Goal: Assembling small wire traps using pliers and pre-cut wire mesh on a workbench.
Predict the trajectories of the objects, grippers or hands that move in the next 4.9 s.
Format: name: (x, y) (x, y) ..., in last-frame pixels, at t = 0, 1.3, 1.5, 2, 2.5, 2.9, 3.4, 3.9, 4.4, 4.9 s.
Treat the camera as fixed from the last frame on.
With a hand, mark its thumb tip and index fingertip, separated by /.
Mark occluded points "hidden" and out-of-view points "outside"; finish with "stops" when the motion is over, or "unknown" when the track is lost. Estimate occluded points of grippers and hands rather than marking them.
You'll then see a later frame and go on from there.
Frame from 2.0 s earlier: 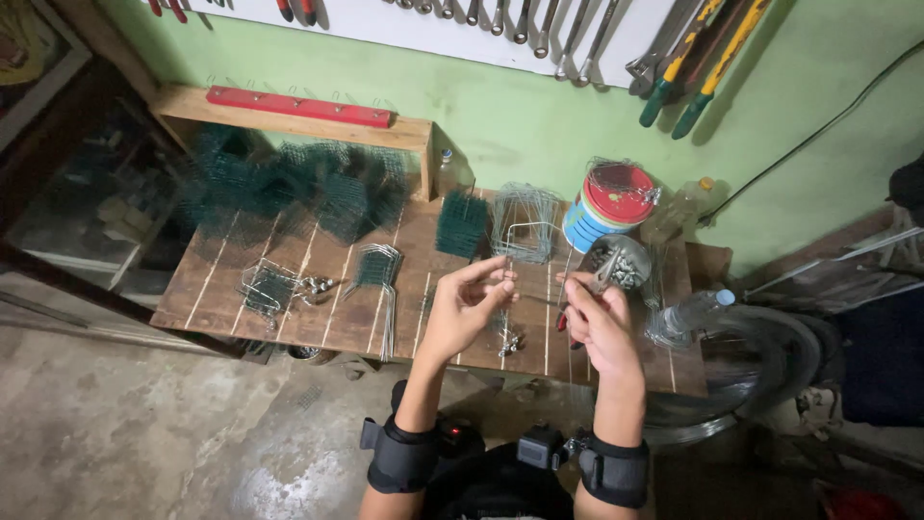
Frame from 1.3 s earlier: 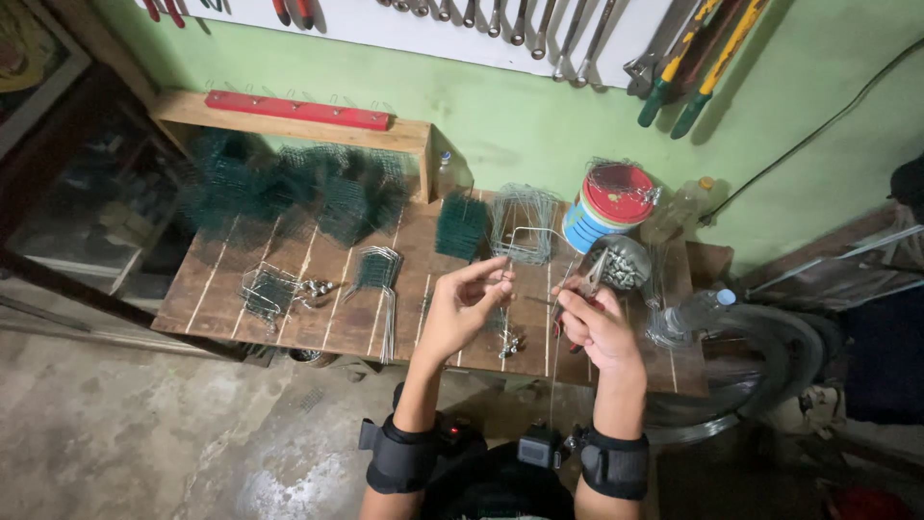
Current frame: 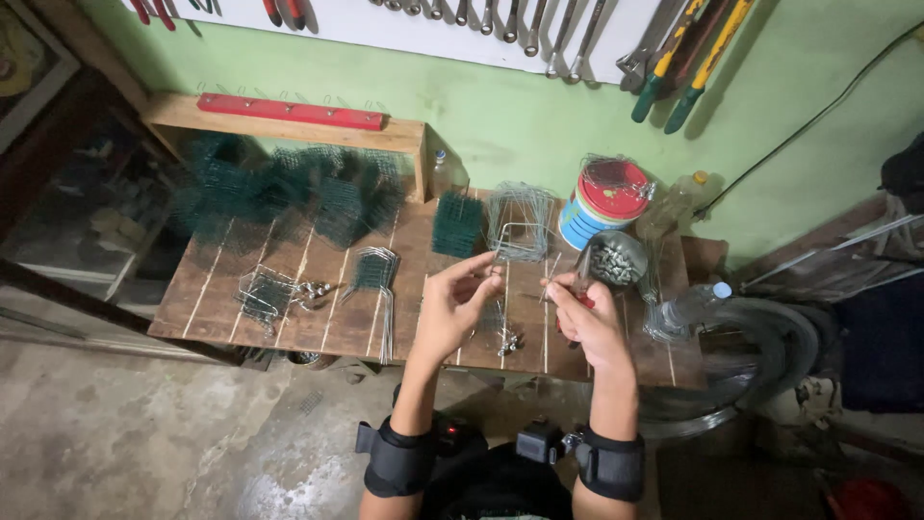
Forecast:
bent U-shaped wire: (524, 227) (478, 199) (482, 198) (515, 222) (512, 214) (502, 210) (507, 211) (510, 214) (504, 211) (514, 214)
red-handled pliers: (579, 292) (564, 288) (565, 287) (573, 291) (568, 284) stops
left hand: (494, 281)/(493, 254) (464, 268)/(451, 236) (469, 270)/(455, 238) (485, 278)/(485, 262) (487, 279)/(485, 263) (479, 277)/(478, 258) (482, 276)/(479, 258) (484, 275)/(481, 260) (479, 272)/(484, 257) (486, 276)/(486, 257)
right hand: (554, 289)/(546, 286) (531, 288)/(530, 293) (535, 286)/(532, 290) (545, 282)/(536, 285) (545, 280)/(537, 279) (538, 277)/(529, 275) (538, 275)/(530, 270) (539, 277)/(533, 276) stops

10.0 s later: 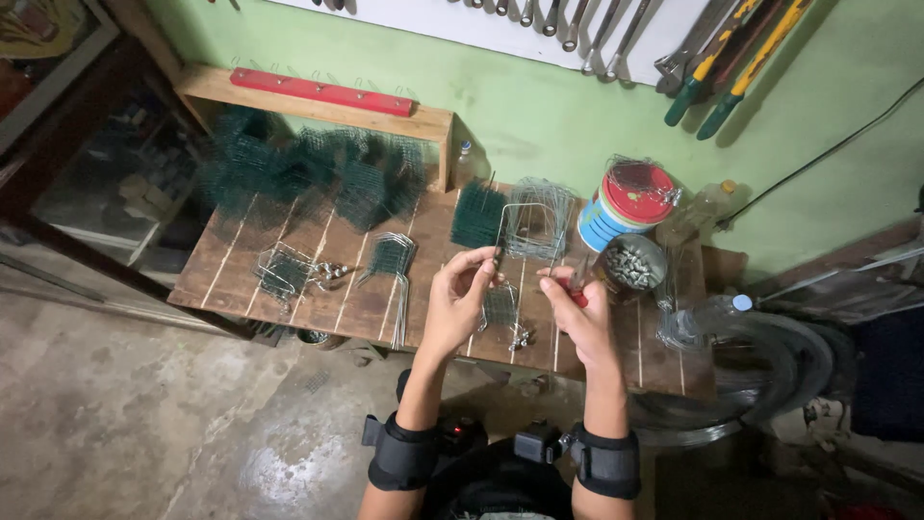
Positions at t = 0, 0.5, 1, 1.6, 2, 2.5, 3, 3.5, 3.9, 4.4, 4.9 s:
bent U-shaped wire: (527, 208) (536, 209) (538, 194) (524, 200) (511, 186) (478, 195) (455, 200) (439, 215) (442, 211) (464, 217) (503, 261)
red-handled pliers: (577, 292) (581, 290) (588, 288) (575, 278) (571, 264) (586, 316) (579, 332) (558, 331) hidden hidden hidden
left hand: (492, 267)/(498, 252) (500, 264)/(506, 251) (504, 252)/(509, 239) (497, 229)/(498, 216) (483, 219)/(482, 206) (456, 240)/(449, 231) (444, 256)/(437, 248) (435, 267)/(433, 248) (440, 259)/(433, 238) (451, 260)/(433, 230) (439, 259)/(404, 233)
right hand: (545, 283)/(541, 278) (552, 282)/(551, 286) (558, 281)/(558, 285) (546, 275)/(553, 281) (545, 259)/(546, 260) (588, 292)/(590, 295) (602, 319)/(587, 321) (603, 319)/(580, 318) (597, 280)/(580, 273) (485, 301)/(484, 260) (524, 268)/(522, 260)

